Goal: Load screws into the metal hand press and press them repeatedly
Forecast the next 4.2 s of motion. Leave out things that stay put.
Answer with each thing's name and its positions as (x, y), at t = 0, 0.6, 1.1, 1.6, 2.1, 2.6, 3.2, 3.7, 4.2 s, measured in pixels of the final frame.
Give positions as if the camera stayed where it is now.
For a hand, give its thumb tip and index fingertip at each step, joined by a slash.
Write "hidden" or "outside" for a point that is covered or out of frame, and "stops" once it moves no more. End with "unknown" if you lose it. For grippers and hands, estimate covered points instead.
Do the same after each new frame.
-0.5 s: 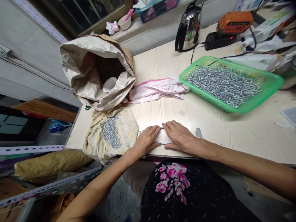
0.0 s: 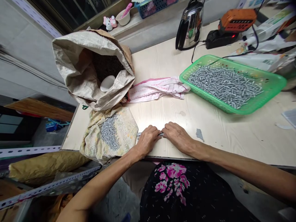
metal hand press: (153, 134) (147, 137) (145, 144) (145, 144) (147, 143) stops
small silver screw: hidden hidden hidden hidden hidden (135, 143) (143, 148) stops
left hand: (161, 136)/(160, 136) (175, 162)/(169, 146) (175, 166)/(169, 148) (117, 138)/(118, 140) (115, 137)/(115, 140) (132, 143)/(134, 145) (142, 148)/(142, 152) stops
right hand: (164, 133)/(165, 137) (145, 148)/(146, 148) (130, 143)/(131, 145) (176, 121)/(171, 111) (159, 143)/(159, 143) (159, 141)/(160, 146) (160, 139)/(160, 144) (159, 139)/(160, 144) (158, 145)/(158, 136)

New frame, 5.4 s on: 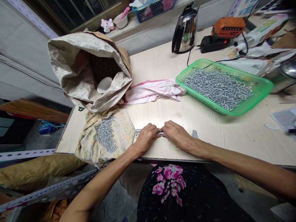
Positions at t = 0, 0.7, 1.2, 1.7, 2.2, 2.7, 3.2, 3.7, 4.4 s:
metal hand press: (150, 133) (145, 136) (143, 141) (143, 142) (144, 139) (144, 141) (146, 141) (147, 143) (147, 143)
small silver screw: hidden hidden hidden hidden (131, 133) (140, 145) (141, 145) (142, 149) (143, 150)
left hand: (162, 135)/(160, 134) (176, 157)/(170, 139) (174, 160)/(169, 143) (113, 120)/(115, 121) (130, 133)/(130, 133) (141, 145)/(140, 146) (142, 145)/(140, 148) (146, 149)/(139, 154) (146, 149)/(139, 155)
right hand: (164, 132)/(164, 134) (138, 148)/(137, 148) (143, 129)/(141, 130) (182, 119)/(175, 112) (157, 140)/(157, 136) (157, 139)/(160, 144) (158, 137)/(160, 143) (158, 137)/(161, 142) (161, 142)/(155, 126)

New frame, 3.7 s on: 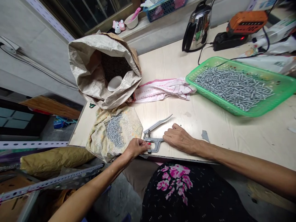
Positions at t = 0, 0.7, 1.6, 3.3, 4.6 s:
metal hand press: (154, 140) (155, 140) (160, 129) (153, 131) (156, 137)
left hand: (153, 146)/(146, 151) (153, 147)/(146, 152) (169, 133)/(167, 131) (162, 140)/(162, 132) (110, 114)/(111, 116)
right hand: (166, 136)/(168, 141) (168, 141)/(163, 124) (173, 130)/(174, 130) (200, 100)/(191, 97) (170, 126)/(169, 127)

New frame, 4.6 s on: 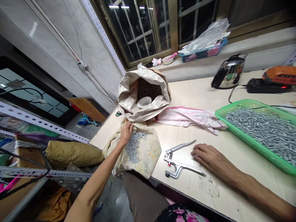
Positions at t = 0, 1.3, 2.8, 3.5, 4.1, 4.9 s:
left hand: (134, 125)/(135, 127) (153, 146)/(153, 147) (175, 175)/(167, 173) (172, 171)/(166, 173) (191, 170)/(188, 165) (203, 194)/(200, 177)
right hand: (195, 156)/(192, 157) (187, 167)/(189, 169) (188, 169)/(190, 170) (194, 173)/(187, 153) (196, 168)/(197, 168) (193, 150)/(194, 150)

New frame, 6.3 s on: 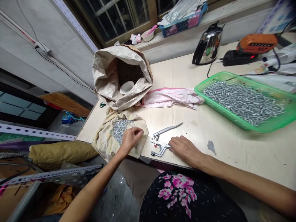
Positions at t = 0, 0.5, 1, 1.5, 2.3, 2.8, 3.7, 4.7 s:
metal hand press: (161, 144) (160, 144) (161, 146) (162, 146) (166, 140) (159, 141) (154, 144) (160, 142)
small silver screw: (143, 131) (155, 148) (155, 150) (155, 151) hidden hidden hidden hidden
left hand: (142, 132)/(143, 133) (155, 148)/(154, 150) (156, 150)/(153, 154) (156, 149)/(153, 155) (175, 146)/(173, 141) (179, 154)/(180, 144) (140, 134)/(143, 132) (151, 144)/(151, 146)
right hand: (171, 148)/(172, 150) (174, 146)/(172, 150) (172, 152)/(170, 136) (175, 150)/(170, 134) (177, 143)/(179, 143) (179, 137)/(179, 132) (147, 139)/(147, 139) (173, 144)/(172, 149)

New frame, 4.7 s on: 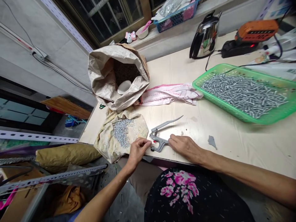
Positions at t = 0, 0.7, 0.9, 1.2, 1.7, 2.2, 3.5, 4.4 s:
left hand: (151, 142)/(151, 145) (156, 144)/(153, 147) (156, 145)/(153, 147) (156, 145)/(153, 148) (155, 144)/(154, 144) (174, 145)/(175, 130) (184, 164)/(181, 149) (135, 119)/(136, 120)
right hand: (172, 142)/(172, 146) (171, 143)/(172, 144) (171, 146)/(170, 131) (175, 147)/(170, 124) (176, 143)/(170, 130) (177, 145)/(176, 135) (158, 137)/(158, 136) unknown

